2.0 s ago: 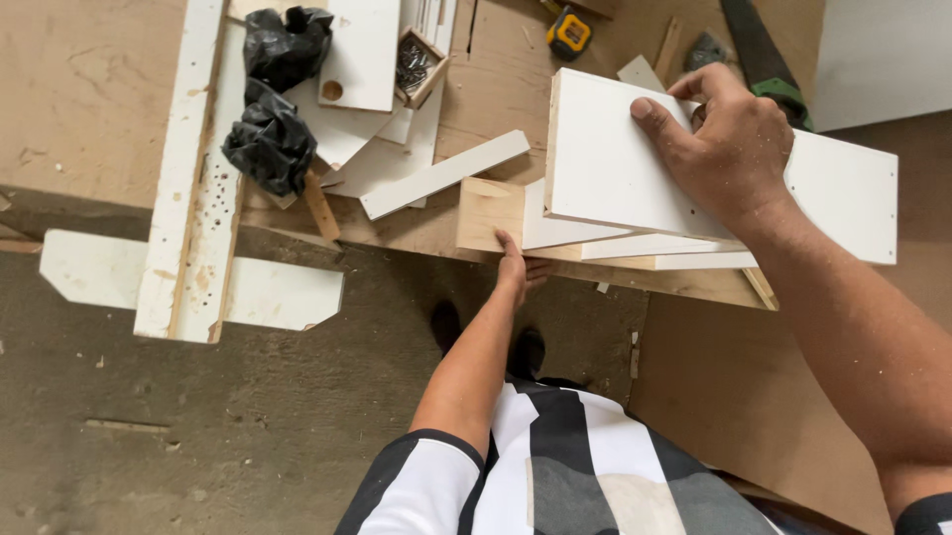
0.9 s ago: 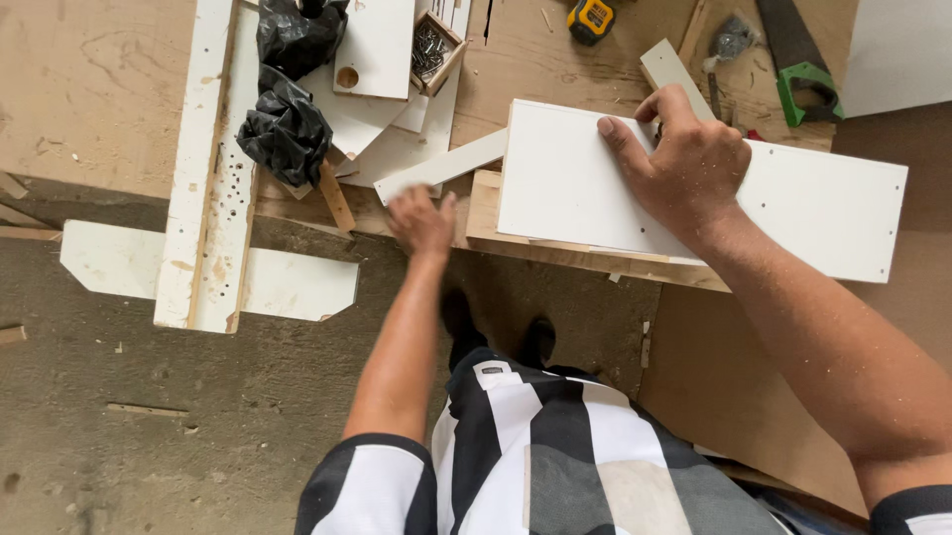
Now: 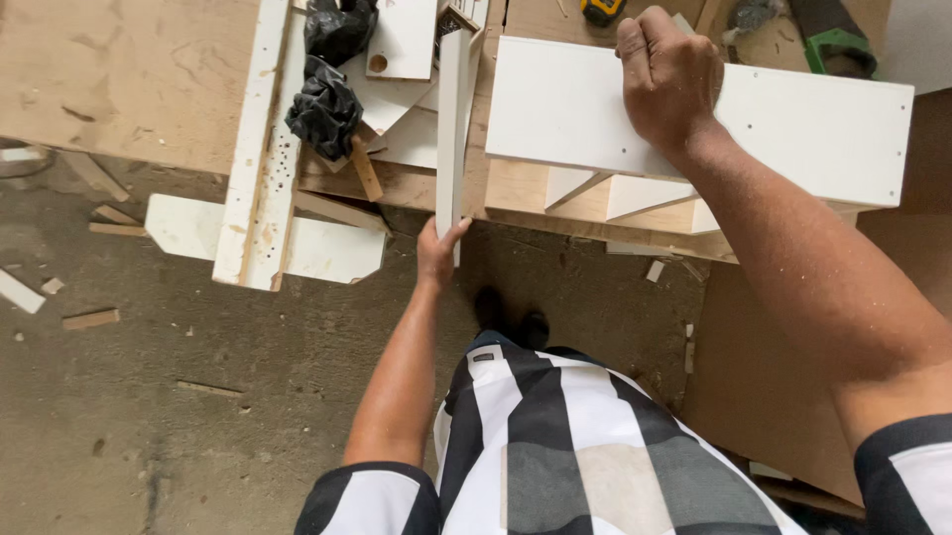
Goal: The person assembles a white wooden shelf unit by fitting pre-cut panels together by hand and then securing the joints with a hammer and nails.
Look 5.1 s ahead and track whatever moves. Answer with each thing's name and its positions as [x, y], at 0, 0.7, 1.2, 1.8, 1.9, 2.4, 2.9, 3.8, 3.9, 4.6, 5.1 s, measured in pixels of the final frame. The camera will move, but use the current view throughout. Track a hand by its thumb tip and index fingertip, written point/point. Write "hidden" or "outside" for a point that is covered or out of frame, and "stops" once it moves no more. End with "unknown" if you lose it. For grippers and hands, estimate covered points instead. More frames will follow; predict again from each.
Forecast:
white wooden shelf unit: [692, 137] [667, 126] stops
narrow white wooden strip: [451, 141] [493, 201] [475, 198] [502, 189] [514, 188] [505, 178] stops
left hand: [464, 222]/[455, 219] [479, 273]/[455, 248] [490, 221]/[471, 171] [499, 201]/[519, 169] [506, 197]/[529, 172] [523, 155]/[527, 155] [528, 149]/[528, 156] [484, 128]/[521, 140] [488, 123]/[519, 137] [494, 96]/[517, 106] [505, 103]/[511, 97]
right hand: [627, 21]/[635, 53] [465, 223]/[482, 205] [470, 214]/[487, 215] [504, 220]/[524, 190] [510, 206]/[524, 187] [522, 175]/[535, 178] [520, 170]/[537, 182] [517, 170]/[527, 163] [515, 169]/[524, 161] [512, 170]/[526, 162] [523, 173]/[543, 174]

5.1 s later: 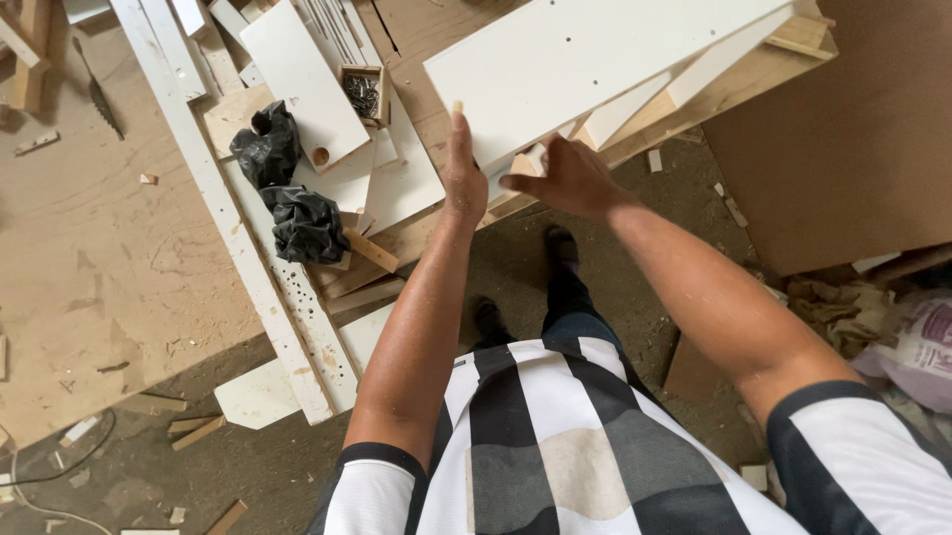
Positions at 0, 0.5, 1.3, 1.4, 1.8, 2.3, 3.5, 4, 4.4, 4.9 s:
left hand: [459, 126]/[456, 111] [474, 127]/[489, 109] [471, 128]/[483, 109] [468, 129]/[484, 110] [467, 131]/[482, 111] [468, 136]/[497, 132] [472, 134]/[503, 144] [481, 147]/[491, 135] [478, 136]/[500, 134] [471, 135]/[512, 132]
right hand: [511, 176]/[528, 162] [561, 211]/[569, 206] [561, 190]/[556, 186] [546, 200]/[531, 174] [511, 190]/[506, 189] [512, 189]/[509, 189] [512, 187]/[508, 185] [518, 187]/[513, 187] [542, 192]/[538, 198] [489, 164]/[491, 166]

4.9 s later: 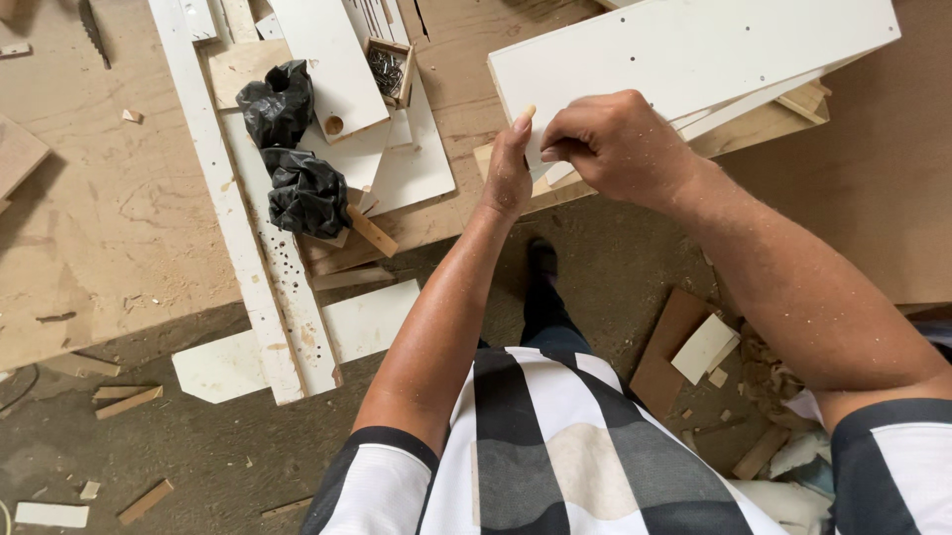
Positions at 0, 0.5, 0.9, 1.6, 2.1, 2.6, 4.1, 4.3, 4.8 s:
white wooden shelf unit: [692, 79] [692, 79] [692, 79] [692, 79] [692, 79] [692, 79] [714, 23] [716, 15] [737, 20]
left hand: [523, 119]/[556, 124] [523, 117]/[557, 134] [525, 115]/[544, 151] [527, 113]/[557, 108] [520, 113]/[530, 96] [517, 117]/[536, 105] [471, 163]/[474, 154] [459, 159]/[472, 142] [479, 151]/[486, 143]
right hand: [550, 147]/[552, 149] [547, 138]/[564, 145] [553, 147]/[560, 153] [562, 173]/[583, 171] [548, 161]/[551, 164] [549, 160]/[555, 168] outside outside outside

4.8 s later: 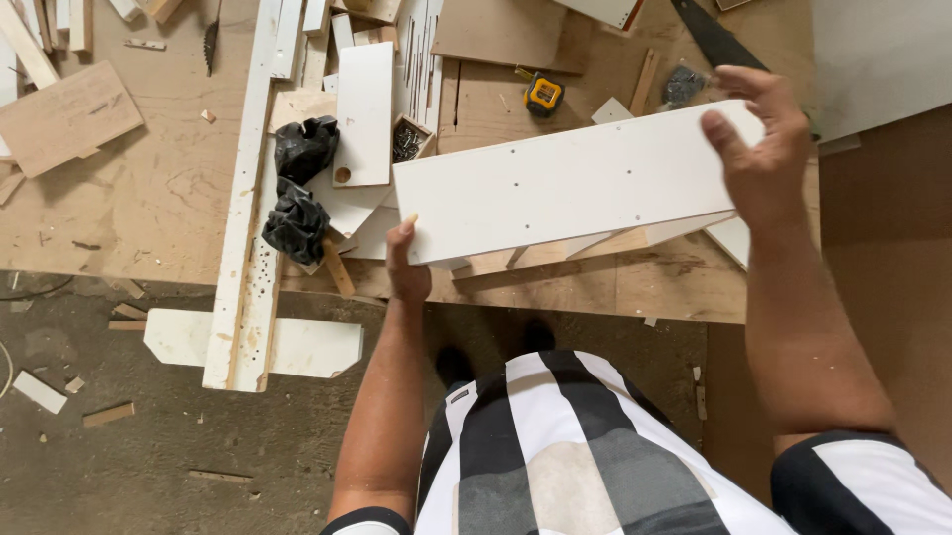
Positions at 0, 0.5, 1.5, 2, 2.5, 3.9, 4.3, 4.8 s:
white wooden shelf unit: [583, 190] [582, 188] [607, 178] stops
narrow white wooden strip: hidden [441, 255] [470, 245] [471, 245] [460, 247] [426, 265] [429, 269] [428, 283]
small metal nail: hidden hidden [439, 231] hidden hidden [413, 243] [423, 242] [423, 242]
left hand: [406, 228]/[424, 224] [398, 214]/[427, 200] [428, 198]/[448, 172] [424, 196]/[452, 172] [416, 198]/[455, 179] [365, 226]/[405, 191] [367, 230]/[428, 211] [360, 267]/[413, 227]
right hand: [701, 117]/[717, 89] [438, 260]/[441, 204] [416, 251]/[411, 231] [414, 242]/[415, 240] [412, 242]/[409, 241] [387, 269]/[389, 255] [400, 282]/[407, 253] [423, 304]/[431, 273]

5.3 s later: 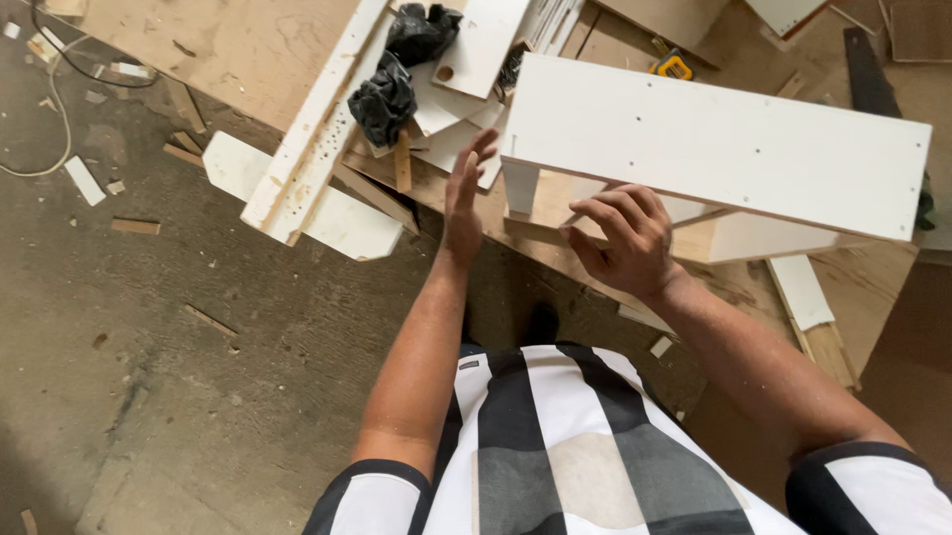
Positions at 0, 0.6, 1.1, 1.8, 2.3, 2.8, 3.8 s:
narrow white wooden strip: [521, 187] [534, 184] [539, 189] [541, 177] [541, 179] [547, 183] [508, 201]
left hand: [475, 174]/[490, 135] [576, 200]/[517, 135] [587, 177]/[538, 132] [591, 171]/[536, 124] [592, 172]/[537, 127] [589, 172]/[533, 135] [533, 191]/[506, 173]
right hand: [561, 226]/[575, 210] [545, 256]/[562, 219] [531, 228]/[548, 207] [535, 220]/[537, 214] [523, 233]/[534, 216] [522, 231]/[534, 202] [534, 226]/[536, 217]

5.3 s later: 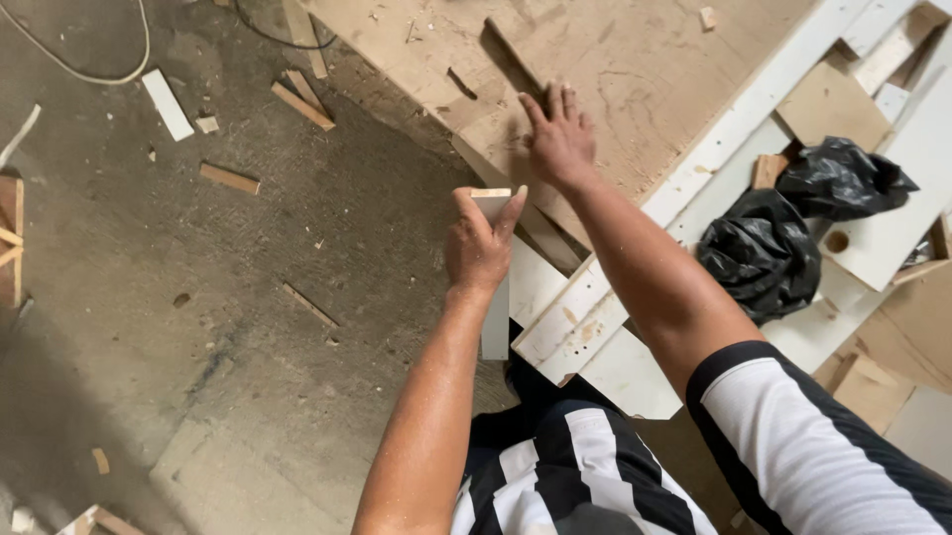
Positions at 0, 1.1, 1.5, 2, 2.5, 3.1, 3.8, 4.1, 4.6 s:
narrow white wooden strip: [495, 267] [790, 513] [884, 511] [901, 471] [887, 455] [880, 458] [863, 431] stops
wooden-handled hammer: hidden [827, 437] outside outside outside outside outside outside outside
left hand: [525, 197]/[484, 198] [856, 517]/[848, 475] [949, 533]/[947, 509] [951, 486]/[943, 467] [948, 471]/[946, 445] [940, 462]/[915, 431] [907, 383]/[906, 385] [900, 379]/[901, 378] [903, 382]/[902, 378]
right hand: [526, 139]/[526, 93] [826, 439]/[833, 433] outside outside outside outside outside outside outside

